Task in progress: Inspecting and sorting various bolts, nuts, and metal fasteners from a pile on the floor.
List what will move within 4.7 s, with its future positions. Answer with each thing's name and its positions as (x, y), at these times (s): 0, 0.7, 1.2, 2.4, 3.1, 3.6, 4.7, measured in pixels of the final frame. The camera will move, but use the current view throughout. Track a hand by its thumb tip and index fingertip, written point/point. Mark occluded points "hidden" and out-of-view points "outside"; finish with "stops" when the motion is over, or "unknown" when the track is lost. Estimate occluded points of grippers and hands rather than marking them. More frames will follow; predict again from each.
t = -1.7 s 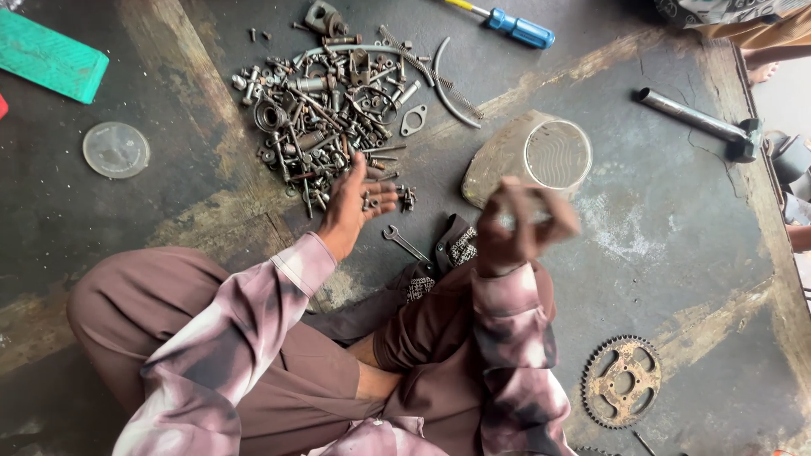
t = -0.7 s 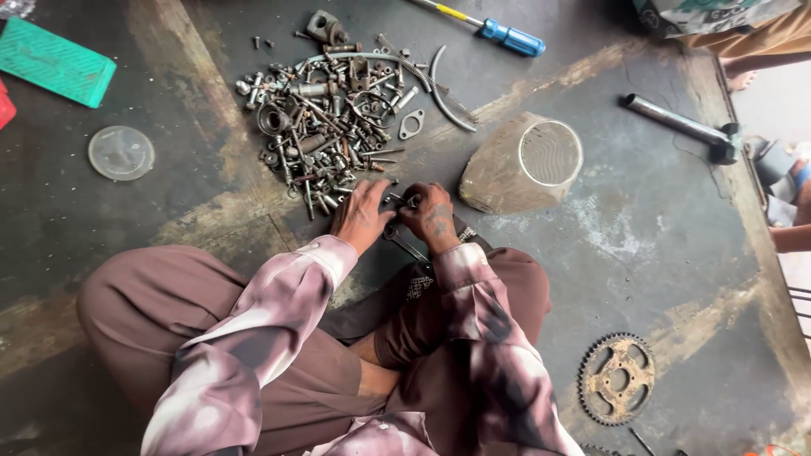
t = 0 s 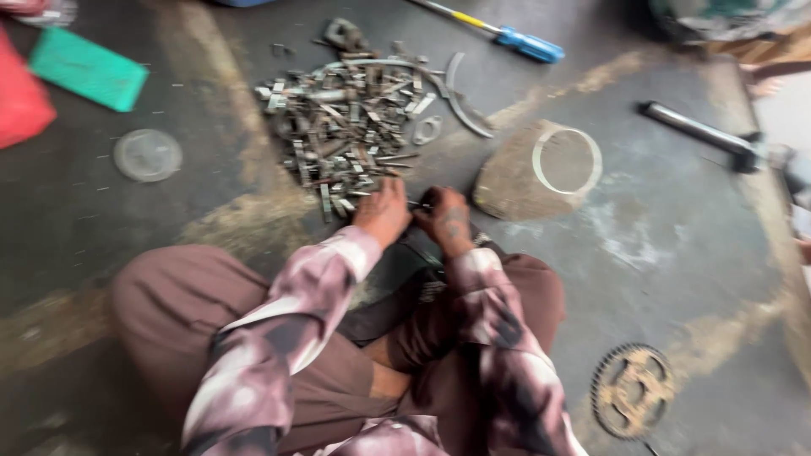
handful of small bolts and nuts: hidden hidden (383, 206) (365, 193) (372, 196) (374, 194) (393, 210)
left hand: (406, 213)/(396, 186) (403, 214)/(405, 203) (378, 196)/(386, 204) (356, 179)/(372, 170) (358, 168)/(385, 170) (360, 166)/(385, 170) (383, 178)/(407, 187)
right hand: (415, 211)/(423, 201) (425, 205)/(430, 199) (426, 204)/(428, 199) (422, 208)/(421, 204) (397, 213)/(395, 211) (454, 181)/(460, 167) (414, 212)/(396, 188)

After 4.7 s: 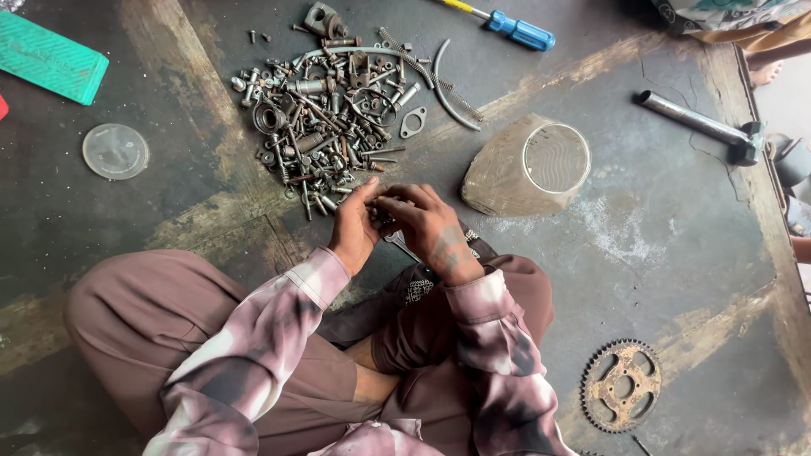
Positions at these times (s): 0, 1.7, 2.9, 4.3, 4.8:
left hand: (368, 180)/(394, 188) (377, 174)/(399, 186) (362, 162)/(391, 179) (343, 161)/(389, 198) (361, 166)/(400, 189)
right hand: (401, 218)/(381, 194) (519, 169)/(527, 176) (412, 250)/(407, 250) (522, 175)/(532, 174) (408, 222)/(400, 206)

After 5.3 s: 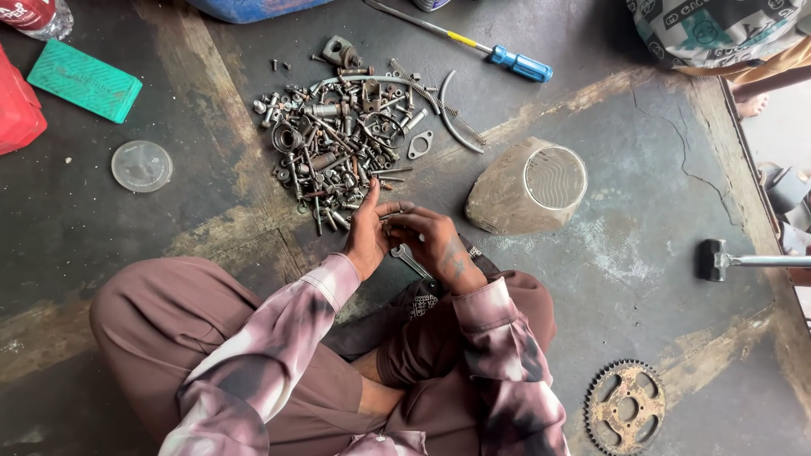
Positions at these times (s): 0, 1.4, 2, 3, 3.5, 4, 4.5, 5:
right hand: (395, 235)/(389, 219) (530, 200)/(546, 196) (395, 248)/(389, 216) (394, 231)/(390, 215) (407, 215)/(397, 205) (484, 201)/(485, 184) (559, 198)/(580, 193) (410, 223)/(405, 202)

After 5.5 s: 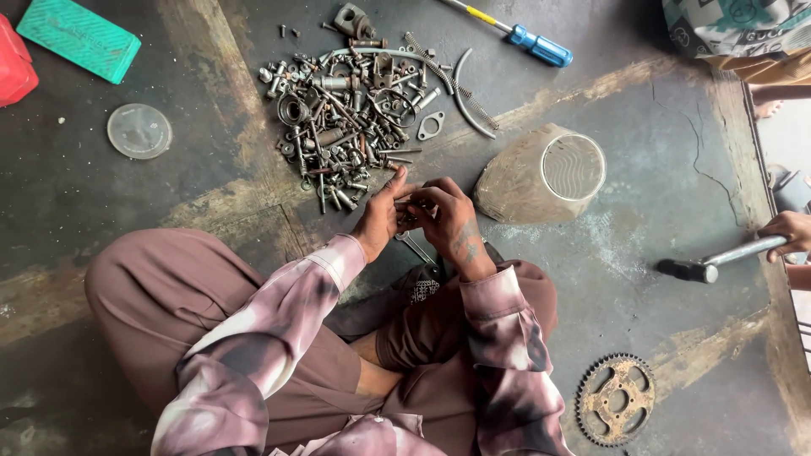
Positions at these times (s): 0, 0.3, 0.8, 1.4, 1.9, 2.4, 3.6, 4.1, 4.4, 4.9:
left hand: (396, 169)/(430, 188) (394, 169)/(426, 189) (404, 181)/(425, 192) (407, 183)/(427, 197) (416, 187)/(422, 197) (420, 194)/(421, 194) (387, 169)/(415, 181) (396, 173)/(424, 180) (399, 165)/(423, 172) (403, 167)/(420, 179)
right hand: (412, 209)/(414, 195) (411, 207)/(414, 196) (422, 192)/(428, 182) (420, 197)/(421, 186) (426, 188)/(432, 182) (451, 178)/(446, 181) (519, 180)/(526, 186) (422, 213)/(410, 188) (444, 188)/(449, 171) (559, 179)/(591, 175)

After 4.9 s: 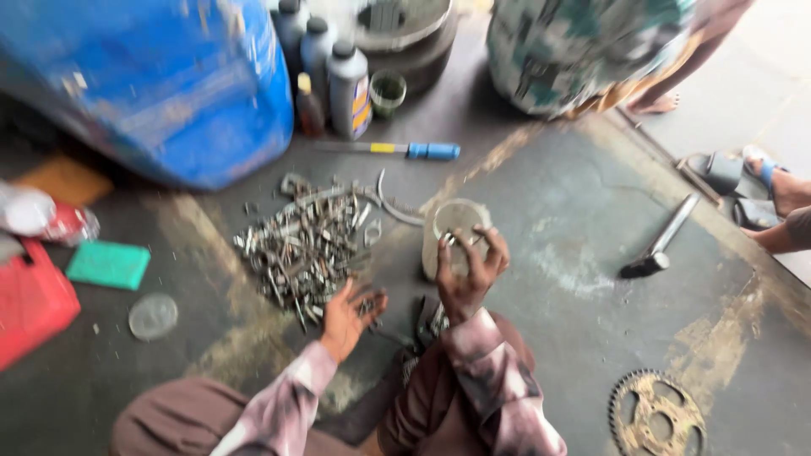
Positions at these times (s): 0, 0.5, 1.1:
handful of small bolts and nuts: (365, 305) (371, 315) (357, 320)
left hand: (347, 280)/(369, 285) (338, 289)/(370, 285) (335, 295)/(367, 293)
right hand: (442, 245)/(457, 234) (380, 316)/(373, 297) (356, 323)/(351, 303)

